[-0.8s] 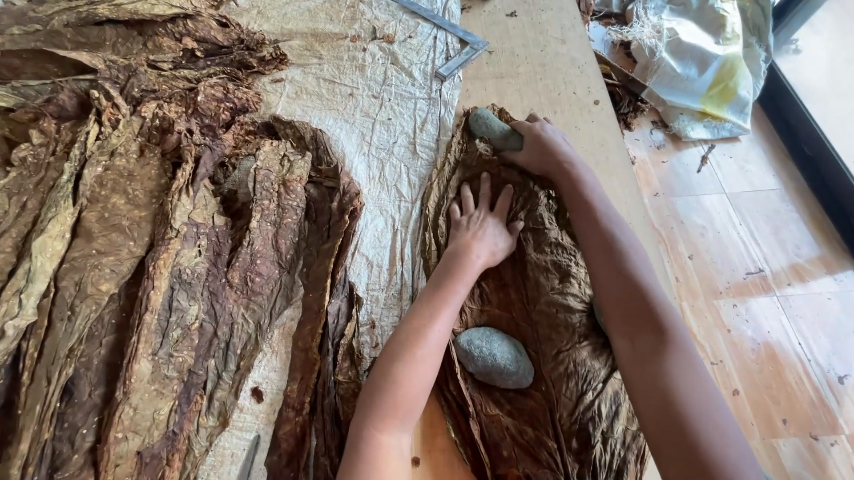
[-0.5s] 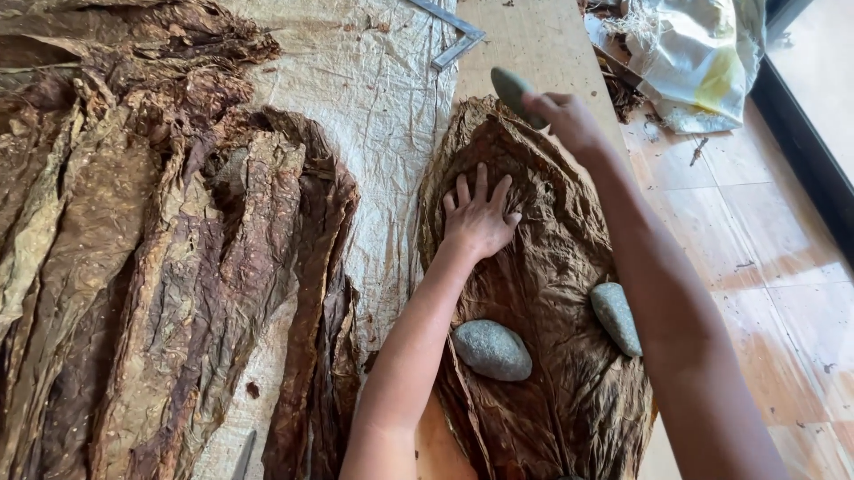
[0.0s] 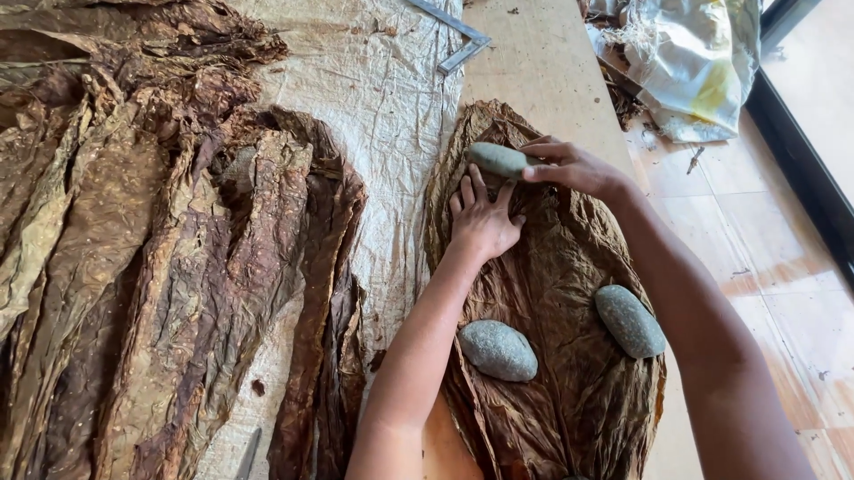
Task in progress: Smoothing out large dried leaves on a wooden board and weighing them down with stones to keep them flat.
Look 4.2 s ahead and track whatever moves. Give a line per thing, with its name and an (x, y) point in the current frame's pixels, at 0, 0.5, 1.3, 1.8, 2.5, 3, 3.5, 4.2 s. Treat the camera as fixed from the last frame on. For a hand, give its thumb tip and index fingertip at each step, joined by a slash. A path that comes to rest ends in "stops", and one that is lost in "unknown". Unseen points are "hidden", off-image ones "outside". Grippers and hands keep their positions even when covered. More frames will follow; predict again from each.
elongated grey-green stone: (498, 160) (502, 169) (503, 140) stops
large dried brown leaf: (544, 293) (544, 293) (544, 293) (548, 322) (547, 340) (568, 321) (558, 319) (545, 340)
left hand: (524, 219)/(511, 184) (527, 221)/(513, 191) (524, 221)/(512, 181) (464, 224)/(444, 198) (457, 211)/(450, 209) (443, 197)/(440, 183) (448, 201)/(426, 199) (437, 245)/(438, 232)
right hand: (516, 171)/(518, 152) (513, 184)/(512, 157) (519, 190)/(526, 148) (533, 243)/(536, 200) (486, 308)/(480, 278) (490, 302)/(499, 244) (484, 300)/(490, 250) (494, 292)/(493, 258)

